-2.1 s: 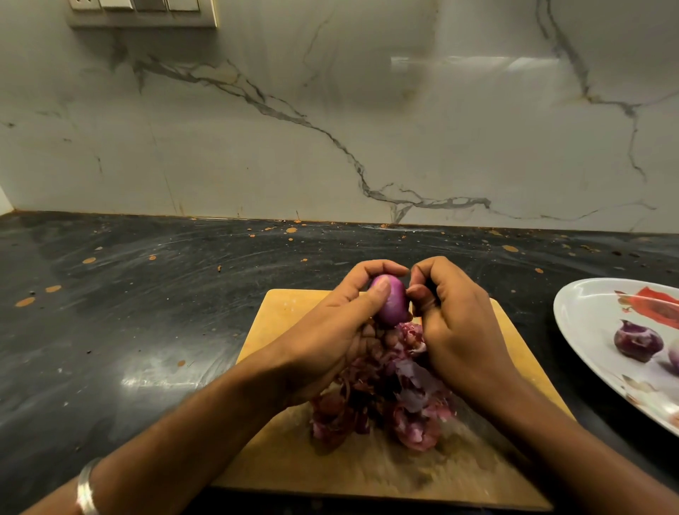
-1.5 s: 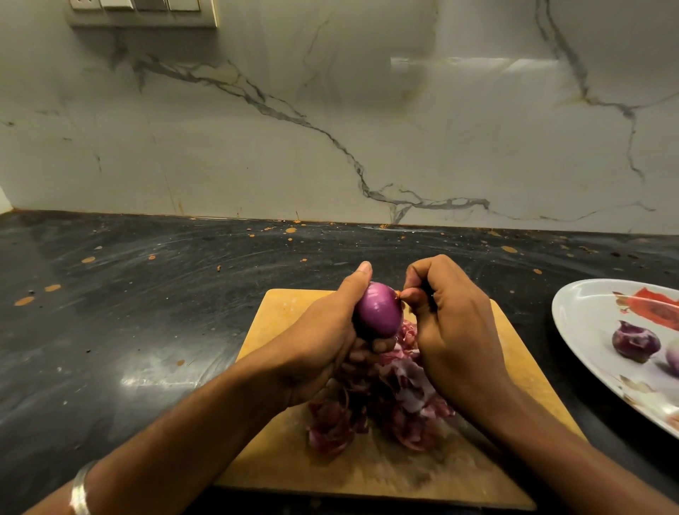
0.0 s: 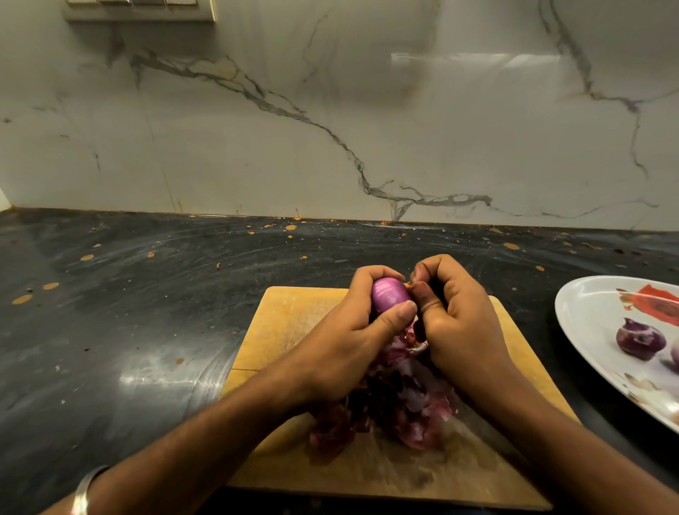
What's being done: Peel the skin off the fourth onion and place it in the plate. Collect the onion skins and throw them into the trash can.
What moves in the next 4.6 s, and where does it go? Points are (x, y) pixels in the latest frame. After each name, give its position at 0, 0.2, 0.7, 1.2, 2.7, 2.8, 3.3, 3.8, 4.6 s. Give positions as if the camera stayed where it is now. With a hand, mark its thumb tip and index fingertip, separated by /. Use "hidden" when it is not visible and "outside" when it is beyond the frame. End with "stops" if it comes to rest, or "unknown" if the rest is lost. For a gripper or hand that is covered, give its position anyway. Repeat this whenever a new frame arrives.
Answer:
purple onion: (389, 297) (387, 294) (359, 274) (365, 280) (678, 336) outside (678, 359) outside outside
left hand: (416, 304)/(409, 279) (403, 292)/(406, 279) (378, 289)/(366, 252) (381, 292)/(369, 256) (667, 342)/(643, 315) outside/(658, 328) (667, 365)/(644, 330) (613, 331)/(600, 305) (361, 378)/(344, 303)
right hand: (412, 288)/(411, 292) (414, 292)/(408, 290) (399, 298)/(399, 299) (403, 304)/(397, 288) (674, 347)/(671, 307) outside (669, 373)/(672, 322) (616, 328)/(605, 289) (437, 415)/(438, 314)

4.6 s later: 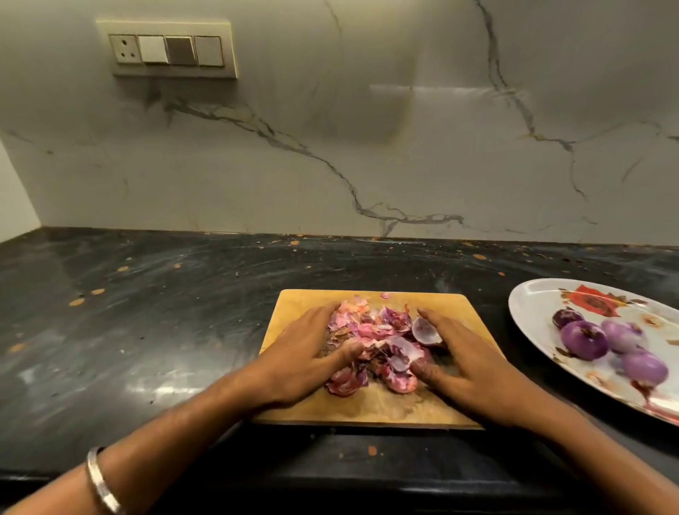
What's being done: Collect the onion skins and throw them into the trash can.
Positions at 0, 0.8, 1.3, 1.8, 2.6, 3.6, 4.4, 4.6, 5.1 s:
wooden cutting board: (377, 350) (377, 350) (377, 350) (377, 350) (372, 320) (370, 300) (378, 279) (377, 275) (380, 263)
pile of onion skins: (376, 344) (376, 344) (369, 314) (366, 317) (372, 323) (371, 311) (376, 297) (375, 305) (387, 361)
left hand: (361, 344)/(345, 298) (337, 285)/(332, 278) (343, 282)/(334, 271) (355, 266)/(356, 264) (298, 296)/(272, 304) (274, 267)/(271, 260) (278, 229)/(272, 236) (276, 227)/(273, 233) (274, 219)/(271, 221)
right hand: (414, 366)/(416, 303) (406, 309)/(413, 278) (402, 282)/(406, 271) (394, 282)/(388, 278) (451, 298)/(460, 296) (458, 274)/(463, 270) (479, 249)/(476, 247) (480, 246)/(478, 242) (491, 243)/(487, 235)

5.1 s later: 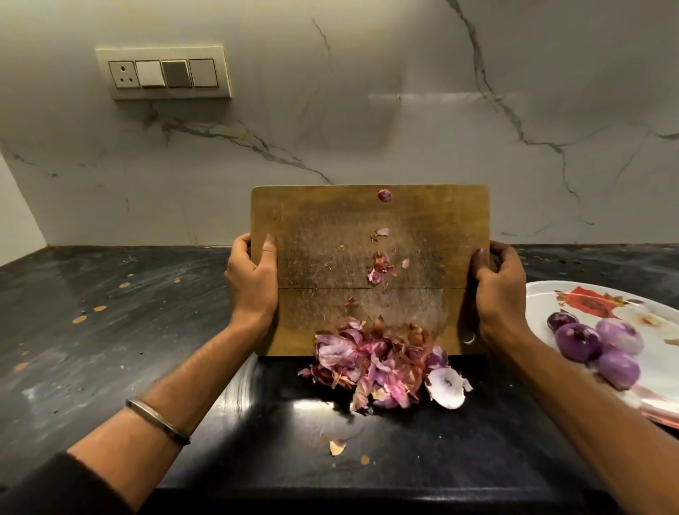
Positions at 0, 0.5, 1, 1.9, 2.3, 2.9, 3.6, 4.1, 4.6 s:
wooden cutting board: (370, 273) (373, 271) (374, 268) (371, 264) (372, 261) (370, 256) (366, 268) (365, 282) (367, 282)
left hand: (267, 233)/(265, 235) (258, 237)/(267, 253) (256, 240)/(263, 252) (261, 243)/(270, 247) (265, 241)/(272, 237) (265, 247)/(277, 252) (287, 258)/(283, 261) (290, 273)/(283, 278) (301, 275)/(285, 272)
right hand: (482, 248)/(478, 241) (488, 252)/(468, 260) (489, 251)/(471, 255) (480, 250)/(464, 245) (481, 249)/(467, 243) (471, 254)/(462, 249) (448, 266)/(439, 270) (445, 279)/(447, 286) (439, 285)/(439, 288)

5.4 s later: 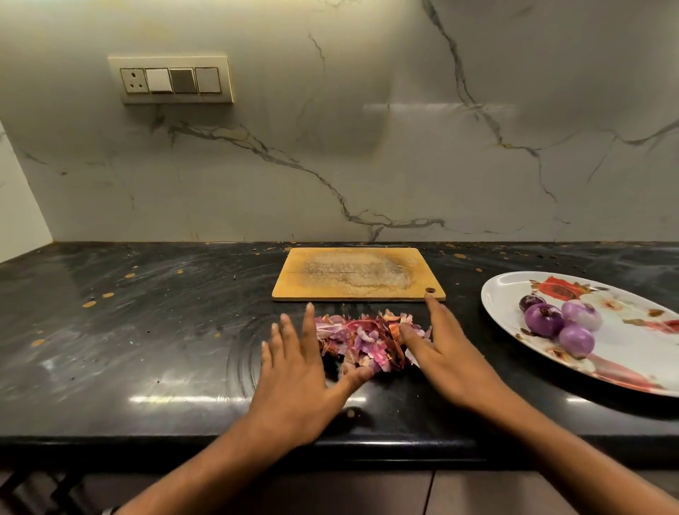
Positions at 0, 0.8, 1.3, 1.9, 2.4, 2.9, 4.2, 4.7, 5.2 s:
pile of onion skins: (368, 342) (367, 338) (375, 343) (366, 321) (349, 318) (230, 301) outside outside outside
left hand: (367, 367)/(300, 301) (384, 327)/(338, 289) (372, 296)/(379, 307) (361, 301)/(380, 307) (344, 298)/(356, 294) (213, 280)/(225, 271) outside unknown
right hand: (400, 324)/(425, 290) (383, 305)/(401, 288) (382, 297)/(373, 304) (375, 293)/(352, 302) (355, 295)/(345, 290) (231, 275)/(214, 271) outside outside outside

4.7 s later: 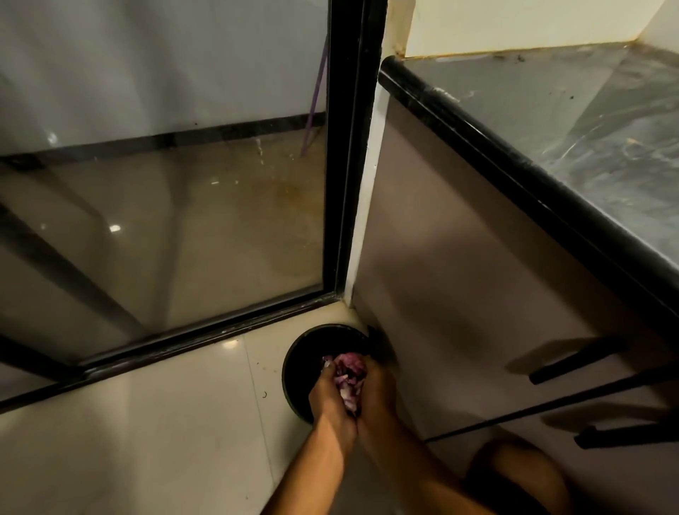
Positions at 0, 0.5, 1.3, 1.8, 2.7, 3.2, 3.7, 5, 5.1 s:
pile of onion skins: (349, 380) (341, 345) (354, 397) hidden hidden hidden hidden hidden hidden
right hand: (361, 358)/(348, 365) (355, 333)/(343, 338) (384, 312)/(371, 311) (487, 238)/(467, 234) unknown

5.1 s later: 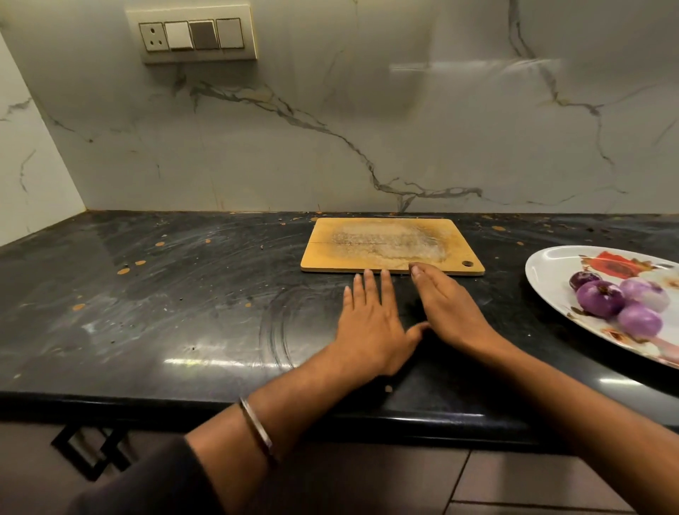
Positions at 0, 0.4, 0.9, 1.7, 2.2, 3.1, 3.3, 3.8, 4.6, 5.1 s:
small onion skin scraps: (384, 315) (384, 315) (359, 300) hidden hidden (373, 278) (361, 309) (349, 303) (317, 305) (334, 318)
left hand: (428, 320)/(383, 268) (423, 337)/(345, 283) (349, 249)/(337, 247) (290, 245)/(313, 256) (307, 266)/(337, 265) (307, 260)/(334, 257) (331, 270)/(356, 256) (327, 243)/(349, 252) (296, 265)/(316, 257) (319, 278)/(339, 263)
right hand: (413, 267)/(407, 260) (419, 279)/(416, 266) (349, 362)/(362, 288) (329, 348)/(310, 330) (405, 313)/(382, 309) (381, 276)/(371, 257) (363, 285)/(358, 271) (417, 272)/(387, 248) (391, 359)/(372, 349) (384, 307)/(376, 288)

